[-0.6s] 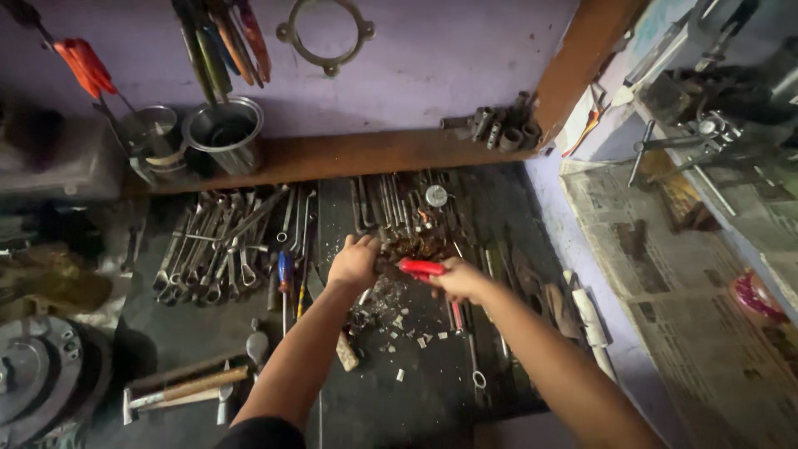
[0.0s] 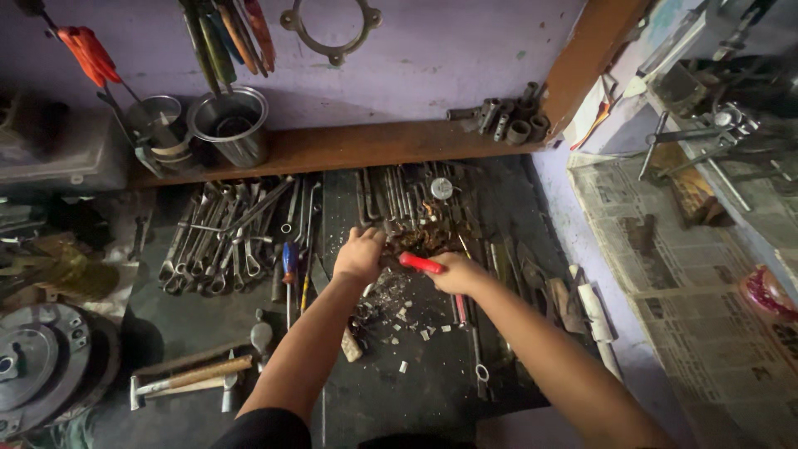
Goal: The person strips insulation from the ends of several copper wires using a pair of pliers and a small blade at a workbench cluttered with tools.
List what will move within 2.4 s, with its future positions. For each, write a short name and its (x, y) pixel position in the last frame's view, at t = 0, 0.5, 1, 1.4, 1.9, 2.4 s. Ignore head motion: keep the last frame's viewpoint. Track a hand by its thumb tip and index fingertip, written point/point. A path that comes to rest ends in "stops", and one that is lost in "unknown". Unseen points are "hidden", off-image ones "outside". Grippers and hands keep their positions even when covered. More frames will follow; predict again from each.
red-handled pliers: (418, 262) (414, 265) (424, 279) (434, 230) (438, 262) (449, 252)
right hand: (426, 272)/(426, 276) (435, 293)/(431, 276) (436, 282)/(418, 287) (461, 259)/(418, 228) (454, 252)/(448, 266) (451, 254)/(455, 242)

